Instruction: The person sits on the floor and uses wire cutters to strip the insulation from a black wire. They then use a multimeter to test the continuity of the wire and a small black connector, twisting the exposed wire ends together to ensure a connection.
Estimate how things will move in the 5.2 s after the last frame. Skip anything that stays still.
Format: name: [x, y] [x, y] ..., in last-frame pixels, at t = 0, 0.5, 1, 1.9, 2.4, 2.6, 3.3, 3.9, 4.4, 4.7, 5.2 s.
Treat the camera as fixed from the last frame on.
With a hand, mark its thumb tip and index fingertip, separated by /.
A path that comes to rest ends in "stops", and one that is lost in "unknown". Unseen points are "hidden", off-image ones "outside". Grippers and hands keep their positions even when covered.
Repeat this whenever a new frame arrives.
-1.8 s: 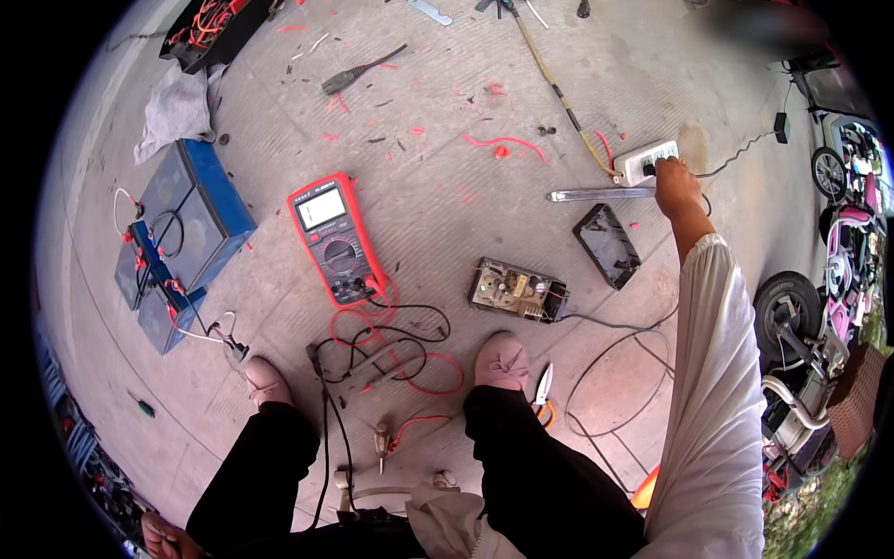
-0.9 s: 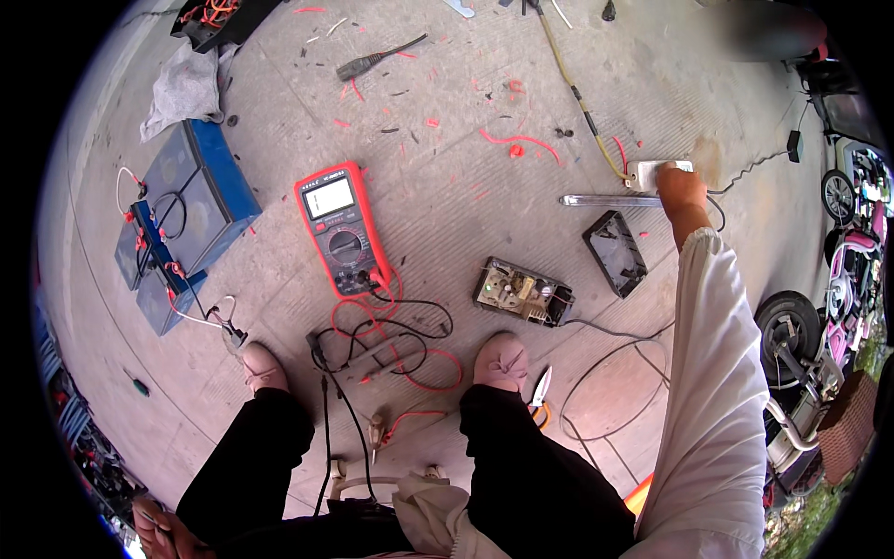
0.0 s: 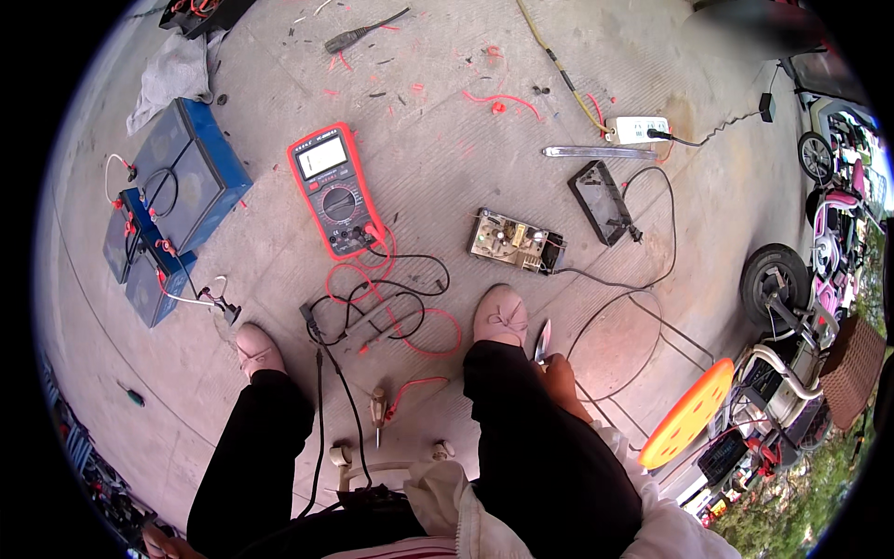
black cable with socket connector: [324, 419] [325, 470] outside outside outside outside outside outside outside outside outside
orange-handled scissors: [542, 352] [545, 353] [531, 444] hidden hidden outside outside outside outside outside outside
left hand: [166, 558]/[170, 545] outside outside outside outside outside outside outside outside outside outside
right hand: [539, 356]/[549, 359] [508, 399]/[515, 407] [493, 372]/[502, 379] outside outside outside outside outside outside outside outside

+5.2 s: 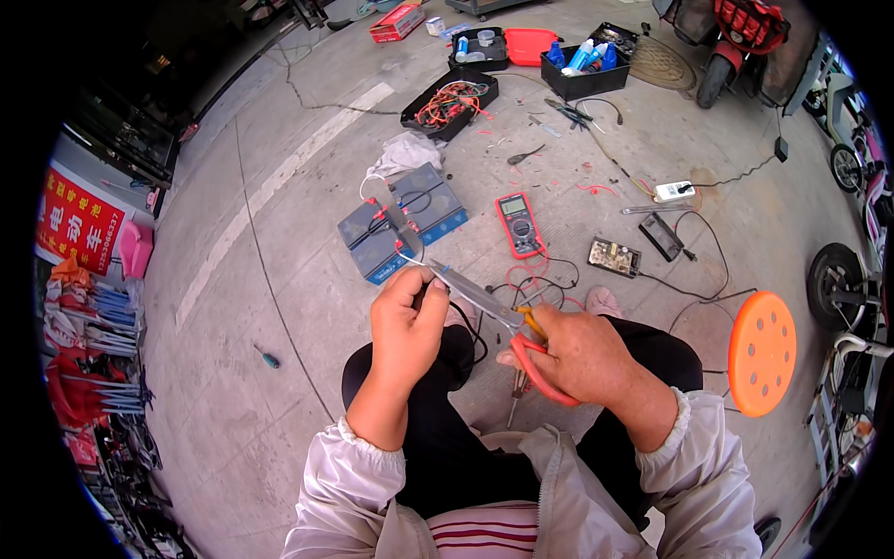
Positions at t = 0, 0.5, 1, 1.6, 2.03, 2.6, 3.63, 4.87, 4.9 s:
black cable with socket connector: [453, 307] [457, 310] [460, 306] [457, 309] [459, 310] [460, 302] [427, 308] [468, 333] [467, 317]
orange-handled scissors: [515, 326] [518, 329] [518, 329] [515, 332] [513, 337] [538, 329] hidden [562, 430] [562, 430]
left hand: [440, 285]/[437, 288] [447, 290]/[444, 295] [482, 304]/[450, 305] [480, 307]/[436, 310] [483, 307]/[443, 309] [443, 284]/[432, 296] [353, 293]/[369, 307] [396, 267]/[419, 283] [418, 263]/[441, 277]
right hand: [505, 359]/[547, 334] [504, 362]/[551, 340] [508, 359]/[551, 345] [507, 360]/[544, 347] [501, 364]/[543, 354] [529, 342]/[563, 346] [521, 339]/[500, 368] [556, 277]/[538, 250] [556, 278]/[535, 252]

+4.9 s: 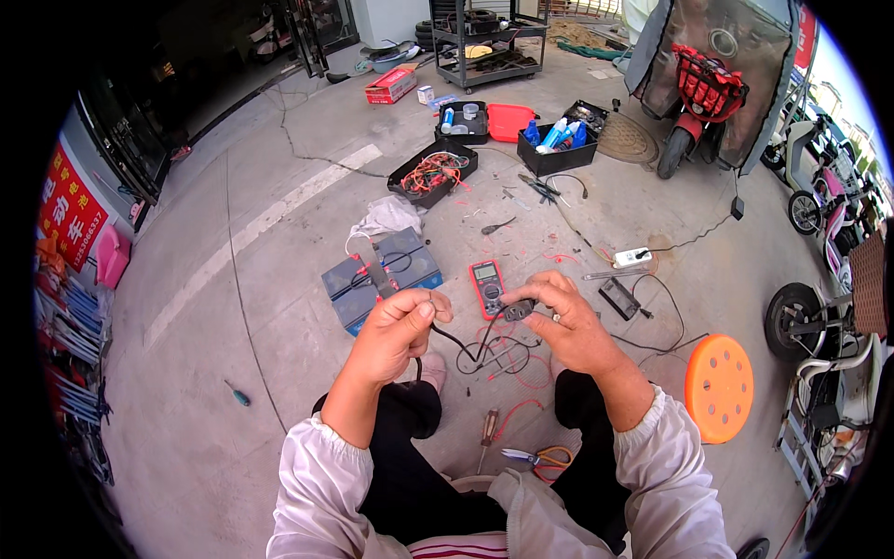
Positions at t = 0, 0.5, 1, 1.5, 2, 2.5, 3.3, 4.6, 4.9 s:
black cable with socket connector: [461, 347] [499, 313] [501, 317] [496, 317] [495, 319] [497, 319] [500, 313] [498, 333] [491, 342]
left hand: [427, 299]/[442, 313] [484, 273]/[500, 287] [477, 277]/[493, 290] [468, 274]/[486, 287] [468, 277]/[486, 289] [470, 278]/[486, 290] [472, 291]/[486, 275] [479, 289]/[491, 274] [473, 291]/[489, 287]
right hand: [532, 319]/[516, 298] [504, 290]/[497, 266] [506, 294]/[499, 269] [502, 298]/[493, 274] [500, 301]/[493, 277] [502, 302]/[492, 278] [503, 288]/[493, 270] [496, 299]/[487, 304] [489, 305]/[476, 304]

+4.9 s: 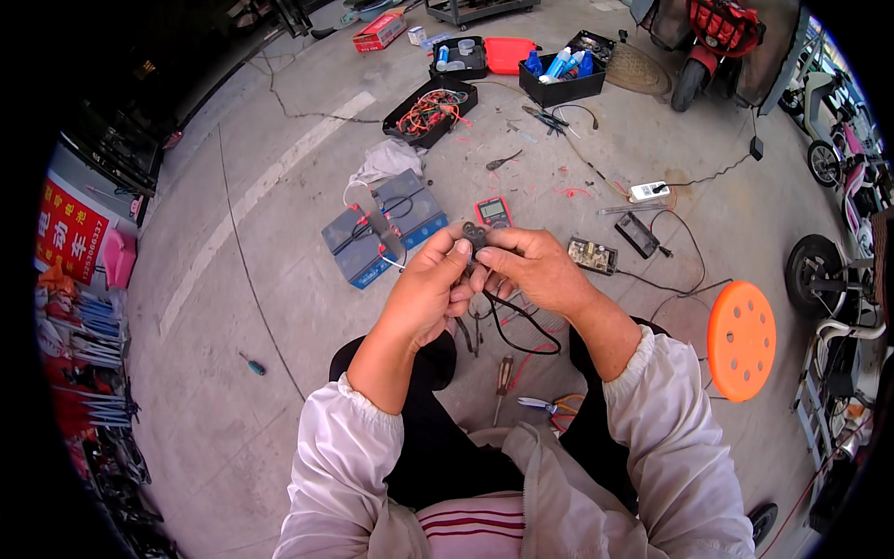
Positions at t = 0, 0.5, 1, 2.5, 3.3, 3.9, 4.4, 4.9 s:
black cable with socket connector: [489, 295] [466, 279] [449, 286] [467, 241] [446, 244] stops
left hand: [464, 238]/[483, 232] [445, 231]/[457, 225] [425, 237]/[442, 232] [462, 218]/[467, 217] [436, 230]/[443, 232] stops
right hand: [484, 253]/[471, 252] [496, 250]/[499, 244] [574, 322]/[579, 326] [555, 260]/[557, 264] [532, 280]/[530, 276] [517, 273]/[517, 270] [532, 279]/[529, 273] [522, 268]/[526, 263]

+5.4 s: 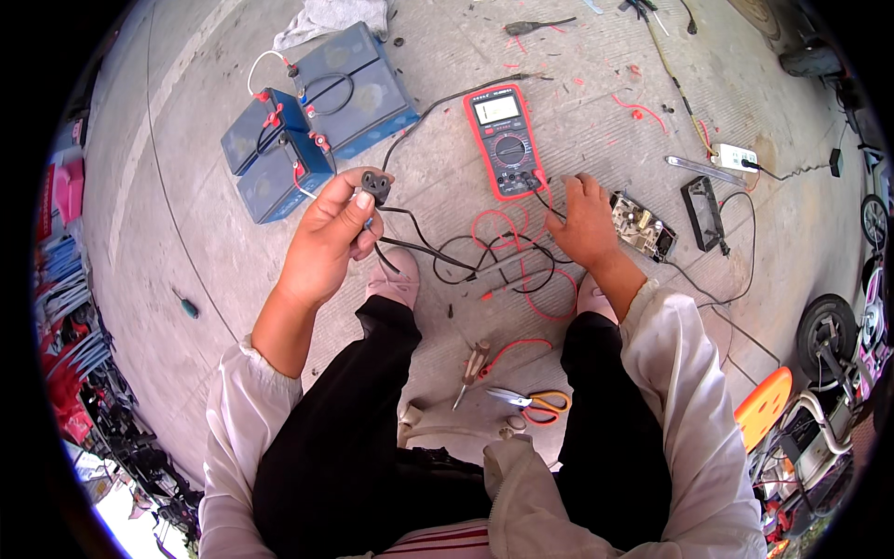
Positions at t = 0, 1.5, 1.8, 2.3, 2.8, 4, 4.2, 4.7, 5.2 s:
black cable with socket connector: [390, 226] [442, 274] [450, 286] [443, 295] [474, 287] [451, 229] stops
red and grey multimeter probe: [510, 285] [518, 255] [516, 242] [514, 199] [555, 187] [392, 147] stops
black and grey multimeter probe: [500, 263] [526, 239] [521, 229] [743, 133] [551, 166] [464, 312] [465, 303] [472, 296] [481, 292]
left hand: [367, 189]/[388, 180] [439, 269]/[452, 265] [457, 286]/[478, 266] [444, 274]/[474, 254] [477, 301]/[495, 216] [446, 221]/[420, 165] stops
right hand: [556, 206]/[561, 181] [557, 255]/[566, 237] [549, 234]/[541, 214] [701, 134]/[678, 114] [535, 205]/[543, 201] [457, 323]/[447, 295] [456, 315]/[451, 278] [461, 306]/[452, 276] [471, 303]/[465, 268]

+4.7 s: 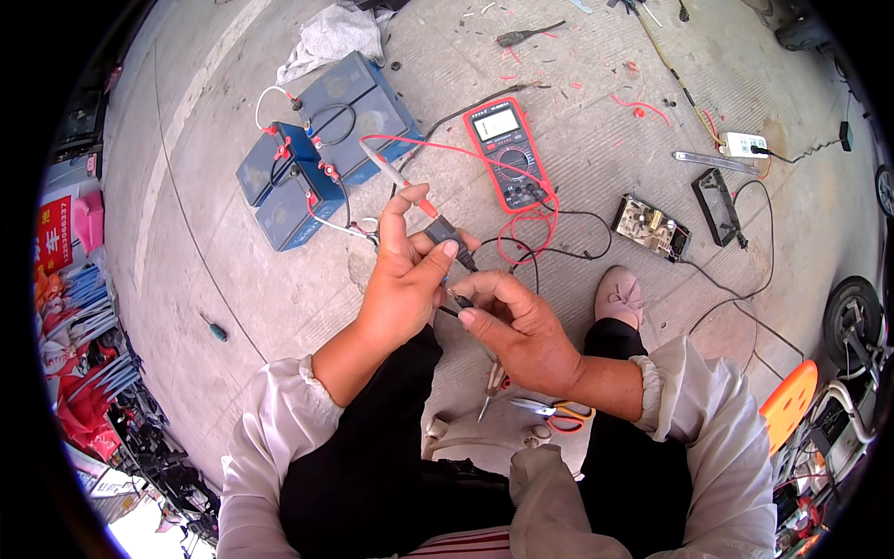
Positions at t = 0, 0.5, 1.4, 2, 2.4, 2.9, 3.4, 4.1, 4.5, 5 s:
black cable with socket connector: [457, 247] [456, 246] [458, 250] [459, 252] [460, 253] [460, 254] [461, 256] [463, 260] [488, 299] [494, 302]
red and grey multimeter probe: [394, 175] [396, 173] [402, 175] [406, 176] [408, 176] [410, 177] [412, 176] [415, 175] [495, 207] [573, 204]
black and grey multimeter probe: [475, 313] [484, 309] [481, 305] [481, 306] [481, 306] [482, 307] [481, 307] [485, 310] [557, 264] [586, 250]
right hand: [466, 323]/[456, 295] [476, 320]/[469, 286] [472, 310]/[459, 286] [473, 312]/[461, 287] [475, 316]/[463, 290] [474, 314]/[461, 289] [476, 318]/[464, 292] [481, 314]/[470, 292] [512, 256]/[497, 240] [533, 236]/[527, 235]

